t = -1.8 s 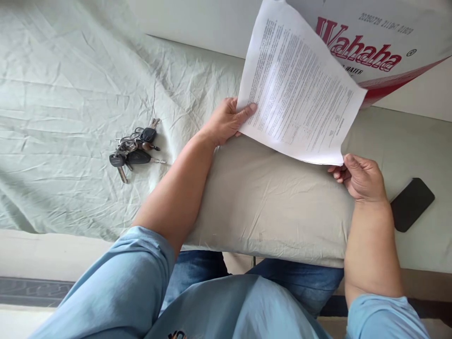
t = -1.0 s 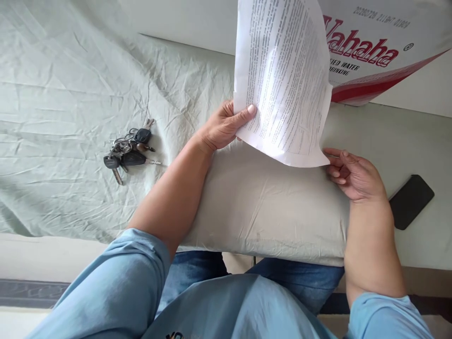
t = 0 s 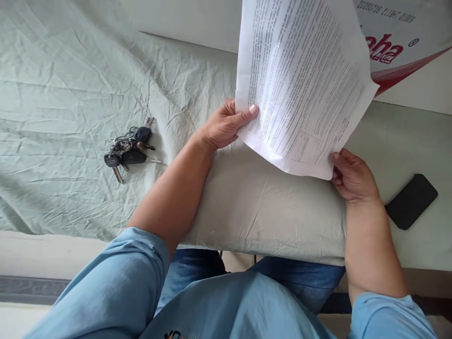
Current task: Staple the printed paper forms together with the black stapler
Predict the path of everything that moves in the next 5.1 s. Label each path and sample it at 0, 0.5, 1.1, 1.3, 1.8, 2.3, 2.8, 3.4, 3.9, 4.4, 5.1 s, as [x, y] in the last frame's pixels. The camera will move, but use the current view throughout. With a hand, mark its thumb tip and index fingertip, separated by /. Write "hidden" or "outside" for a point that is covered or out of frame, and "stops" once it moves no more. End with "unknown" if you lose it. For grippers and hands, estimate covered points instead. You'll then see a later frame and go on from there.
stack of printed paper forms: [300, 85] [306, 96] [313, 100] [326, 84] [320, 110] [312, 175] [299, 206] [293, 200] stops
left hand: [256, 104]/[266, 117] [254, 99]/[260, 114] [257, 103]/[249, 117] [258, 105]/[254, 115] [261, 125]/[249, 122] [273, 139]/[251, 141] [273, 168]/[266, 168] [259, 144]/[259, 133] [261, 137]/[269, 137] [262, 130]/[278, 125] [265, 127]/[274, 117]
right hand: [329, 153]/[327, 157] [345, 157]/[334, 148] [330, 154]/[337, 150] [350, 149]/[356, 146] [335, 157]/[356, 132] [346, 207]/[342, 193] [334, 156]/[326, 154] [315, 153]/[323, 141] [319, 153]/[324, 146] [319, 154]/[324, 151] [323, 155]/[322, 152]

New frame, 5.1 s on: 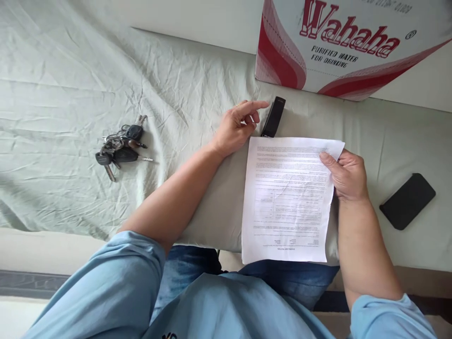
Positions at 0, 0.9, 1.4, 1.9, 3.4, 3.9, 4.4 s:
stack of printed paper forms: [290, 199] [294, 190] [292, 188] [288, 191] [286, 193] [280, 126] [327, 84]
left hand: [259, 125]/[269, 114] [269, 146]/[253, 155] [263, 133]/[251, 147] [269, 140]/[255, 148] [270, 141]/[258, 154] [213, 102]/[231, 106] [239, 122]/[235, 113]
right hand: [317, 153]/[317, 150] [330, 151]/[331, 149] [329, 151]/[336, 149] [328, 153]/[337, 148] [330, 151]/[335, 152] [356, 161]/[330, 154] [361, 150]/[382, 134]

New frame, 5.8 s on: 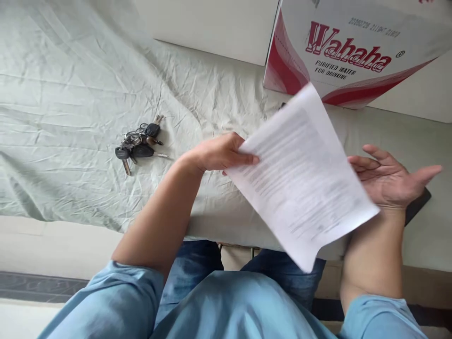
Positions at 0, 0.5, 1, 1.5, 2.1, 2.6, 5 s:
stack of printed paper forms: hidden [298, 210] [292, 198] stops
right hand: [427, 167]/[364, 150] [312, 164]/[312, 164] [314, 157]/[319, 155] [318, 154]/[318, 160] [321, 153]/[321, 155] [320, 158]/[318, 155] unknown

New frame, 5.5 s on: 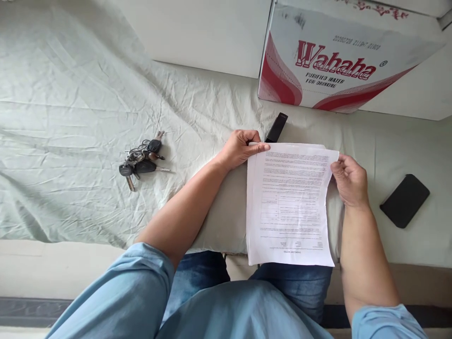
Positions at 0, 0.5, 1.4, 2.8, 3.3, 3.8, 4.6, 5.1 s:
stack of printed paper forms: [290, 203] [295, 199] [292, 200] [322, 127] [312, 130] [311, 130] [292, 214] [293, 204]
right hand: [329, 164]/[327, 161] [333, 162]/[335, 162] [330, 163]/[333, 161] [345, 171]/[366, 142] unknown

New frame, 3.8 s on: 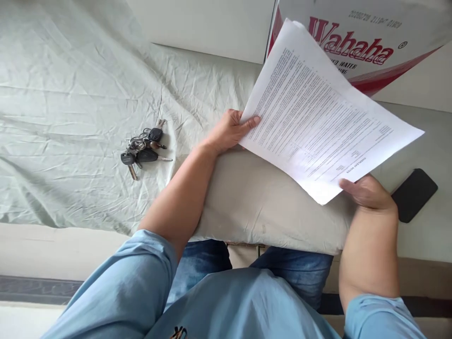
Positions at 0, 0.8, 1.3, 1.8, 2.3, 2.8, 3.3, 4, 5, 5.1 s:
stack of printed paper forms: [318, 121] [295, 206] [296, 197] [295, 197] [295, 198] [295, 198] [295, 198] [297, 198] [300, 192] [306, 185]
right hand: [331, 179]/[335, 157] [315, 162]/[315, 161] [323, 155]/[330, 161] [330, 157]/[349, 142] [330, 157]/[339, 149] [330, 156]/[337, 150] [330, 156]/[336, 156] [330, 155]/[337, 159] [329, 157]/[326, 151] [340, 153]/[337, 150]

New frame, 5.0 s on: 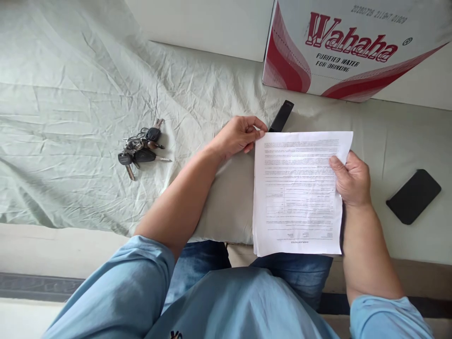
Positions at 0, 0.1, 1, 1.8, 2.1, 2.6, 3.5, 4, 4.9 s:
stack of printed paper forms: [299, 193] [306, 186] [317, 161] [312, 173] [303, 199] [298, 198] [300, 195] [301, 195] [304, 179]
black stapler: [282, 117] [282, 117] [282, 117] [282, 117] [282, 117] [282, 117] [282, 119] [282, 118] [287, 107]
left hand: [263, 135]/[264, 136] [270, 133]/[266, 133] [274, 156]/[268, 159] [280, 148]/[270, 151] [276, 132]/[265, 143] [260, 140]/[263, 139] [272, 132]/[279, 122] [270, 133]/[279, 127] [282, 144]/[257, 144]
right hand: [329, 158]/[326, 152] [341, 154]/[337, 150] [366, 150]/[362, 150] [348, 151]/[344, 147] [326, 159]/[322, 158] [319, 160]/[322, 164] [323, 158]/[326, 159] [326, 160]/[327, 158] [340, 154]/[346, 150]

